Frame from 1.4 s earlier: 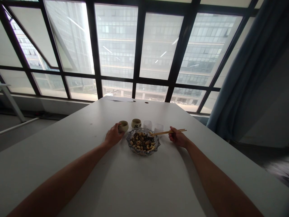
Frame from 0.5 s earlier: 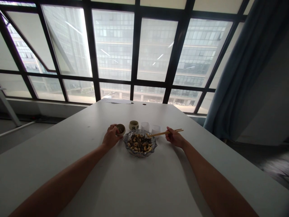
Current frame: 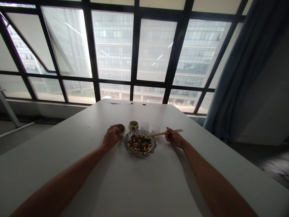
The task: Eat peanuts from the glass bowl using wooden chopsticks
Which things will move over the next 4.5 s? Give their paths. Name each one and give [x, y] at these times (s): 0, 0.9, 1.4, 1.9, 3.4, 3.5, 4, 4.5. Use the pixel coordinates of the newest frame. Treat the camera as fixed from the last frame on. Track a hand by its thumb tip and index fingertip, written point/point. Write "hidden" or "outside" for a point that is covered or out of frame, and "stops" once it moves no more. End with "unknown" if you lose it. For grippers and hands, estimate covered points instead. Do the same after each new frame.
wooden chopsticks: [166, 133] [168, 128] [167, 123] [159, 124] [159, 127] [158, 127] [161, 125] [164, 126]
green ceramic cup: [120, 130] [115, 126] stops
peanut: hidden [148, 129] [146, 119] [137, 123] hidden hidden hidden hidden
left hand: [120, 136]/[118, 133] [136, 127]/[133, 118] [134, 131]/[132, 122] [132, 130]/[133, 122] [131, 123]/[131, 121] [131, 122]/[130, 122] [131, 123]/[130, 122] [126, 116]/[127, 114]
right hand: [165, 127]/[167, 132] [169, 122]/[170, 128] [169, 117]/[168, 123] [161, 118]/[159, 123] [153, 122]/[155, 129] [153, 122]/[155, 129] [158, 118]/[158, 126] [164, 117]/[165, 123]

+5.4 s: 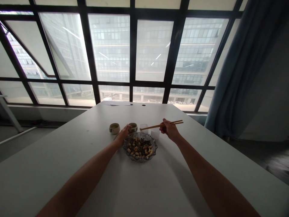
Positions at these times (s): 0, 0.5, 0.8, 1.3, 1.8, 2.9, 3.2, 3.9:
wooden chopsticks: [162, 125] [153, 127] [156, 125] [157, 132] [155, 131] stops
peanut: [141, 130] [133, 127] hidden hidden hidden hidden hidden hidden
left hand: [130, 131]/[132, 128] [129, 132]/[132, 129] [129, 132]/[131, 129] [132, 131]/[130, 127] [131, 139]/[134, 127] [131, 132]/[132, 127] [130, 129]/[131, 127] [130, 128]/[132, 126]
right hand: [162, 117]/[161, 124] [153, 121]/[151, 127] [156, 118]/[154, 125] [151, 125]/[155, 134] [149, 124]/[153, 133] [148, 128]/[152, 134] [148, 127]/[152, 133] [149, 124]/[152, 132]

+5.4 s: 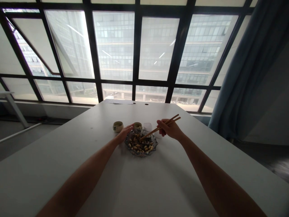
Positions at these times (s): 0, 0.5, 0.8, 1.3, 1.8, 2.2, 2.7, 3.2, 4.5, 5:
wooden chopsticks: [161, 127] [177, 118] [175, 119] [166, 125] [165, 126] [167, 123] [170, 123] [169, 125] [168, 124] [177, 120]
right hand: [157, 120]/[158, 128] [172, 111]/[172, 119] [170, 112]/[172, 121] [160, 121]/[163, 128] [158, 122]/[161, 129] [163, 117]/[165, 124] [170, 114]/[170, 121] [169, 116]/[170, 123] [166, 116]/[166, 123] [174, 113]/[174, 120]

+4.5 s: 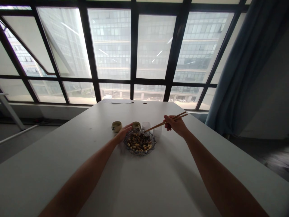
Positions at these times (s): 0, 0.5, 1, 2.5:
wooden chopsticks: [166, 122] [175, 118] [174, 117] [174, 121]
right hand: [164, 115]/[164, 122] [171, 111]/[171, 119] [169, 112]/[170, 119] [173, 114]/[173, 121]

